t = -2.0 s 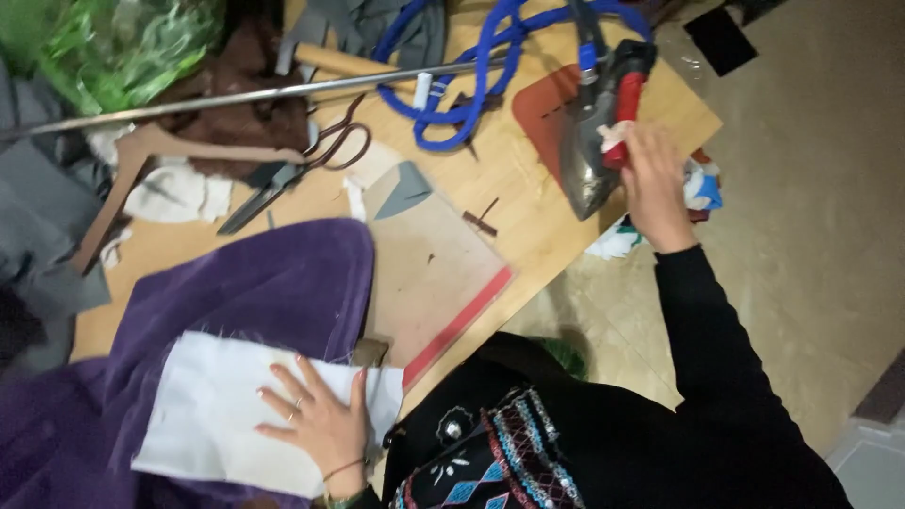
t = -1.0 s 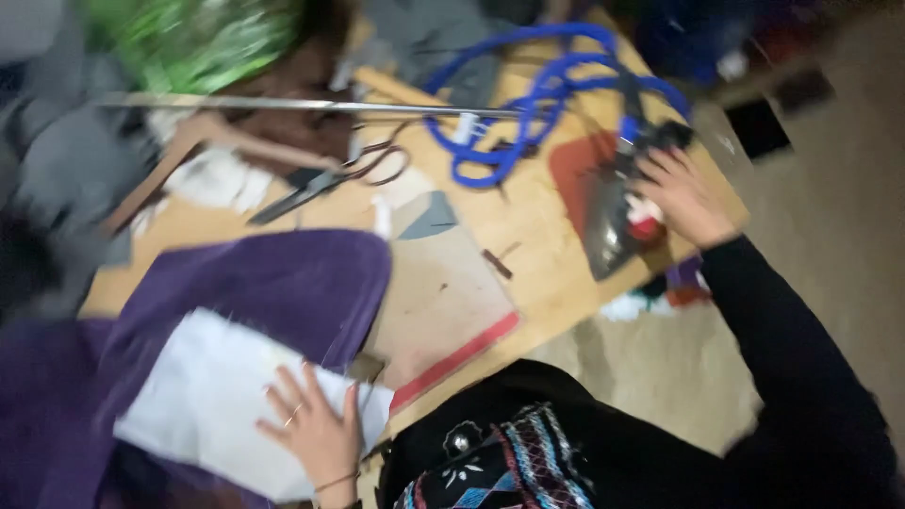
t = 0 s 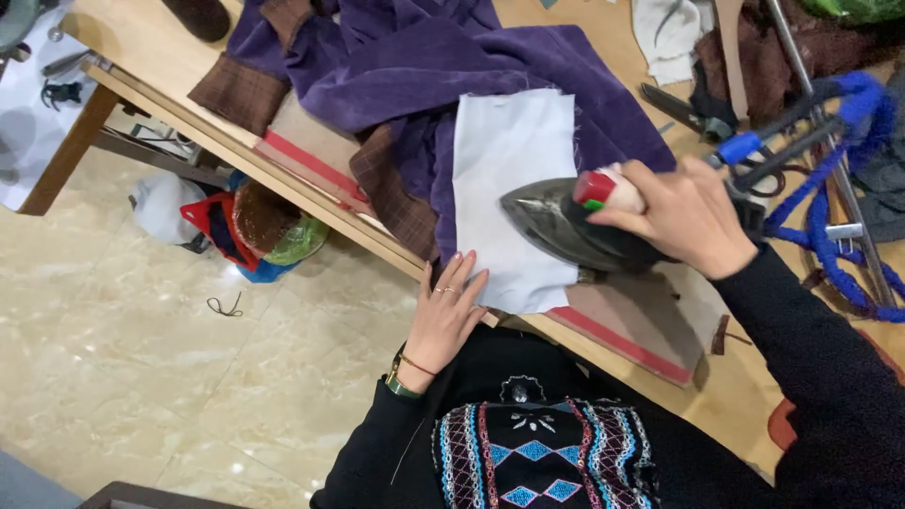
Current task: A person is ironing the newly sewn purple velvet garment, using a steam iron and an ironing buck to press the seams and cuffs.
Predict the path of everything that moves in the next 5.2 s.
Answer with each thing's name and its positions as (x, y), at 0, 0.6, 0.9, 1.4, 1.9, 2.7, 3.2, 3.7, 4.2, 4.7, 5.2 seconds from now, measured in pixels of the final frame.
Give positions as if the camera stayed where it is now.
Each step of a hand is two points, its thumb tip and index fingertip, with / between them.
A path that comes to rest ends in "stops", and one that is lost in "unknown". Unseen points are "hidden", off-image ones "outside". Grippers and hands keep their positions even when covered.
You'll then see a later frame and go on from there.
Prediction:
steam iron with red handle: (608, 223) (570, 190) (571, 170) (575, 211) (570, 168) (558, 200) (557, 190) (561, 192) stops
wooden table drawer: (283, 187) (283, 187) (283, 187) (283, 187) (283, 187) (283, 187) (283, 187) (283, 187) (298, 211) hidden hidden
left hand: (484, 308)/(487, 271) (482, 301)/(484, 274) (483, 303)/(485, 276) (479, 304)/(482, 279) (481, 305)/(482, 280) (484, 309)/(487, 282) (488, 322)/(492, 299) (452, 321)/(466, 322) (384, 277)/(411, 272) (391, 256)/(425, 253) (228, 176)/(223, 171)
right hand: (594, 221)/(638, 188) (543, 175)/(585, 150) (547, 155)/(590, 125) (551, 208)/(589, 175) (546, 156)/(582, 123) (538, 184)/(568, 150) (539, 174)/(560, 130) (545, 174)/(567, 134) (543, 175)/(563, 133) (543, 175)/(576, 140) (550, 179)/(577, 138)

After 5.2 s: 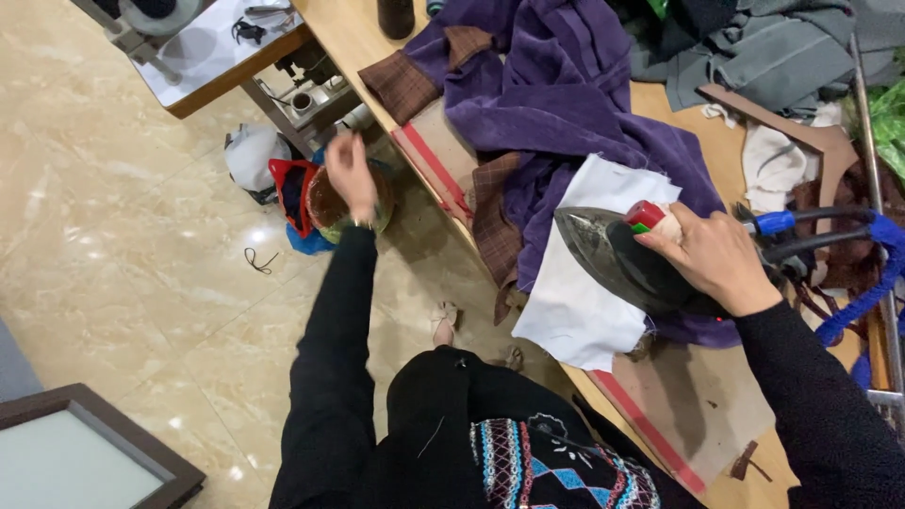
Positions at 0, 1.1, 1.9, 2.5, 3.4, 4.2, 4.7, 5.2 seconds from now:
steam iron with red handle: (645, 260) (643, 253) (660, 279) (663, 266) (658, 273) (655, 257) (665, 235) (663, 242)
left hand: (356, 139)/(352, 134) (363, 143)/(364, 143) (450, 300)/(450, 296) (462, 293)/(462, 292) (471, 287)/(471, 285) stops
right hand: (642, 240)/(675, 215) (642, 241)/(672, 224) (638, 270)/(677, 260) (641, 254)/(673, 243) (631, 265)/(662, 248) (633, 252)/(663, 233) (648, 212)/(681, 206) (643, 217)/(674, 209)

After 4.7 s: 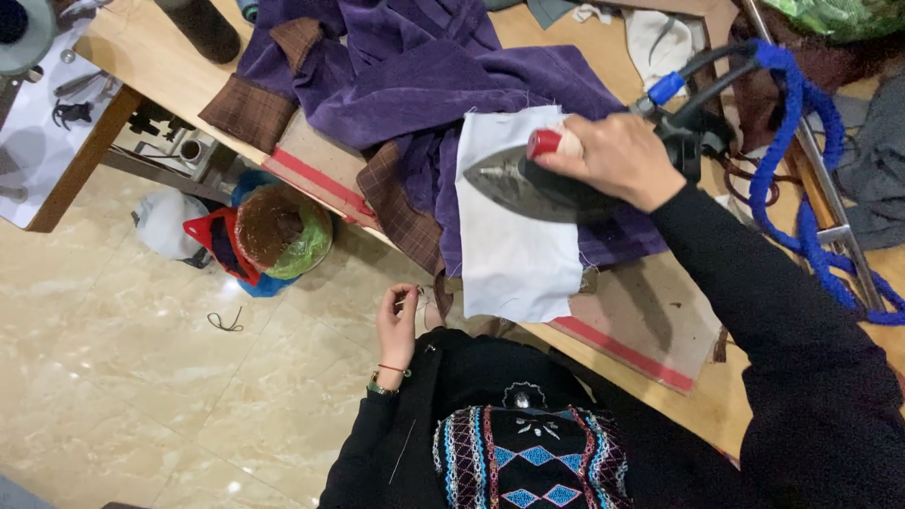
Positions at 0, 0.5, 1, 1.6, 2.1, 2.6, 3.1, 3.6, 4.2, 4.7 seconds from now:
steam iron with red handle: (568, 178) (569, 192) (562, 196) (570, 198) (578, 222) (561, 201) (556, 200) (558, 200) (557, 199) (558, 219)
right hand: (542, 163)/(574, 141) (537, 171)/(568, 148) (539, 171)/(567, 147) (536, 189)/(566, 147) (543, 214)/(573, 179) (531, 180)/(568, 142) (533, 170)/(570, 147) (534, 172)/(569, 149) (534, 174)/(565, 146) (537, 209)/(565, 177)

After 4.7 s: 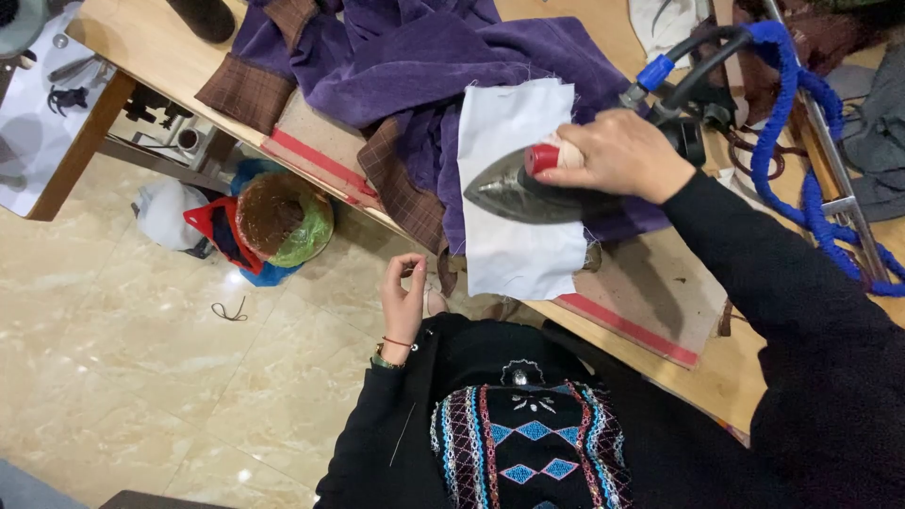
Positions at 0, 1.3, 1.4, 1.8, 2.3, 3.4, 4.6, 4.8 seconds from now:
steam iron with red handle: (570, 181) (568, 164) (571, 175) (672, 263) (848, 392) (838, 390) stops
white pressing cloth: (520, 238) (520, 238) (520, 238) (520, 238) (520, 238) (531, 185) (786, 138) (786, 138)
purple velvet garment: (424, 73) (424, 73) (424, 73) (424, 73) (424, 73) (424, 73) (424, 73) (478, 122)
left hand: (422, 262)/(423, 259) (426, 245)/(427, 238) (431, 225)/(434, 220) (565, 218)/(562, 174) (571, 217)/(570, 169) (471, 153)/(468, 150) (493, 268)/(486, 216) (451, 282)/(433, 222)
right hand: (543, 183)/(571, 150) (535, 156)/(568, 130) (539, 173)/(568, 145) (634, 292)/(668, 254) (871, 370)/(864, 366) (527, 240)/(533, 206) (540, 207)/(556, 154) (627, 228)/(634, 186)

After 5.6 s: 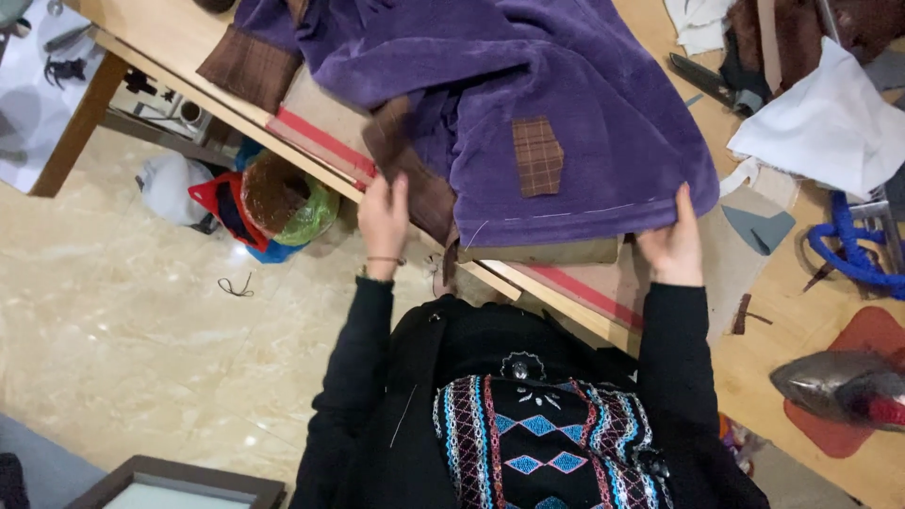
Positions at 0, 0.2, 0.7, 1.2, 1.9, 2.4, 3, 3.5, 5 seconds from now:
left hand: (404, 182)/(400, 181) (296, 152)/(297, 132) (376, 212)/(359, 192) (413, 165)/(362, 174) (387, 79)/(394, 87) (404, 213)/(382, 212) (464, 218)/(461, 213) (450, 223)/(467, 219) (378, 162)/(413, 144)
right hand: (683, 178)/(664, 177) (731, 157)/(711, 153) (700, 186)/(688, 184) (475, 296)/(491, 228) (534, 217)/(527, 213) (534, 209)/(547, 191) (508, 224)/(527, 197) (510, 226)/(522, 190) (512, 209)/(498, 239)

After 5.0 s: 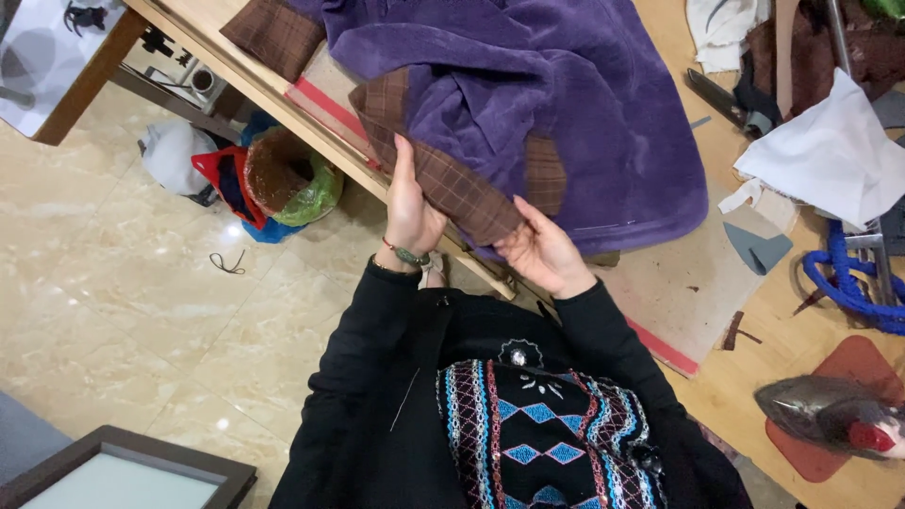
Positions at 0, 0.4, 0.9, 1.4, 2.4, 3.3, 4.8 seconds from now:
purple velvet garment: (512, 107) (518, 108) (506, 104) (488, 103) (514, 110) (664, 144) (547, 117)
left hand: (396, 138)/(432, 126) (401, 132)/(424, 118) (380, 132)/(383, 125) (389, 164)/(398, 153) (448, 204)/(426, 175) (604, 227)/(605, 172) (591, 223)/(576, 141)
right hand: (523, 201)/(506, 229) (542, 194)/(515, 194) (499, 160)/(495, 150) (430, 17)/(426, 21) (643, 192)/(673, 181) (804, 180)/(811, 188) (873, 174)/(885, 167)

